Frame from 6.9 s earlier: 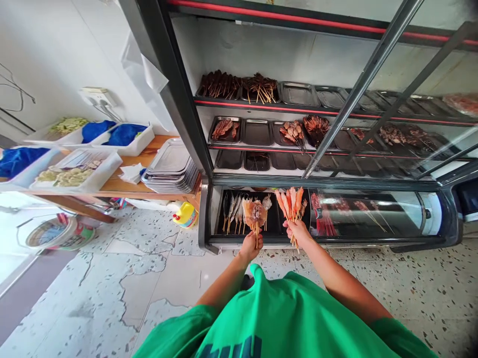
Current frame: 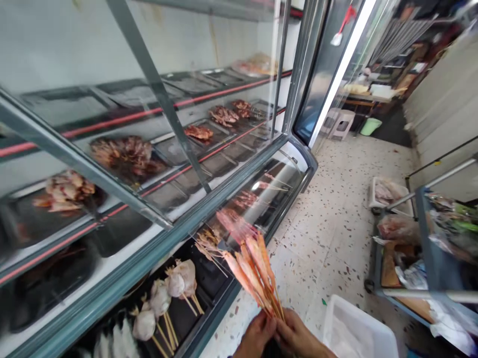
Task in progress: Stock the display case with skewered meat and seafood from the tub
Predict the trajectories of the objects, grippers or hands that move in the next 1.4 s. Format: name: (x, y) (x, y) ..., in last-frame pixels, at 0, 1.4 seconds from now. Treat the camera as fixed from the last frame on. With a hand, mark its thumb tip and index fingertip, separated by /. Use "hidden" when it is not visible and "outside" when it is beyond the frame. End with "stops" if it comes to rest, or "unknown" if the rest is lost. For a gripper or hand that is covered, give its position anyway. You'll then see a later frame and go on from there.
bunch of orange shrimp skewers: (254, 271) (269, 204)
left hand: (275, 326)/(283, 312) (288, 212)/(288, 211)
right hand: (276, 323)/(272, 333) (321, 220)/(327, 225)

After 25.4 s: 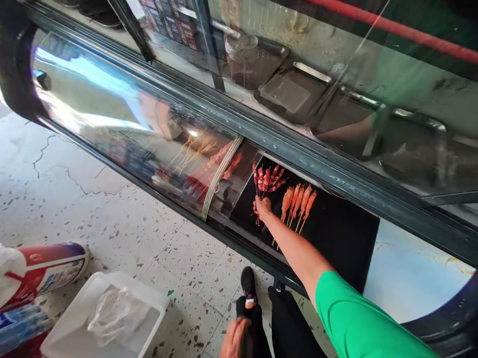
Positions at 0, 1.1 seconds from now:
bunch of red meat skewers: (267, 181) (335, 234)
right hand: (254, 195)/(255, 201) (332, 261)/(331, 272)

